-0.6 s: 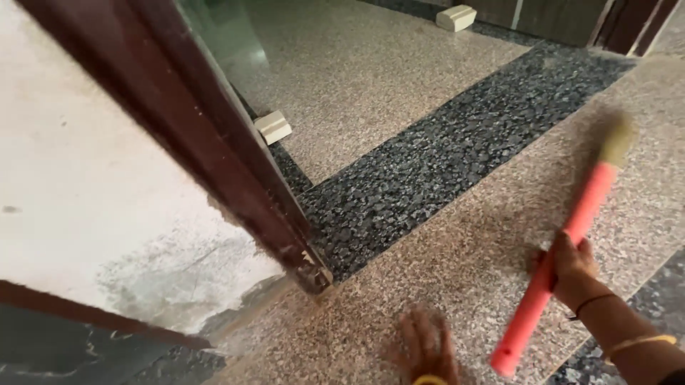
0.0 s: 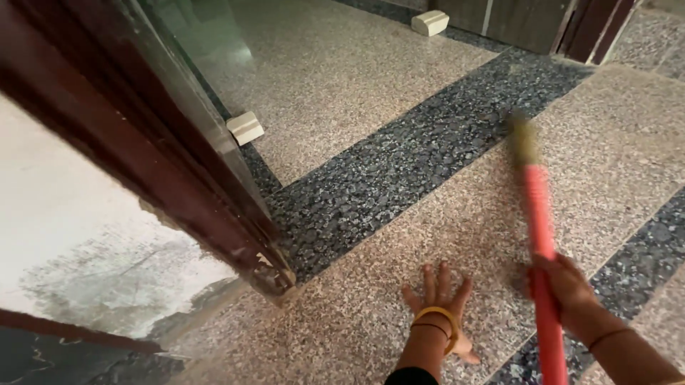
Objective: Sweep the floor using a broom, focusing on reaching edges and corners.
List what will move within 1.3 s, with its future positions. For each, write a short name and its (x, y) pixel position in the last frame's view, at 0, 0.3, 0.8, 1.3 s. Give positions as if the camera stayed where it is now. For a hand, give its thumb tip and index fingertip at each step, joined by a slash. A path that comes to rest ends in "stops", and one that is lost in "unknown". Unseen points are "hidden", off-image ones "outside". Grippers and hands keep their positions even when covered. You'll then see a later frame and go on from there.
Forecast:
grass broom with red handle: (538, 219) (549, 212) (570, 199) (527, 190)
right hand: (527, 257)/(529, 259) (540, 258)/(543, 261) (546, 235)/(542, 244) (551, 229)/(547, 237)

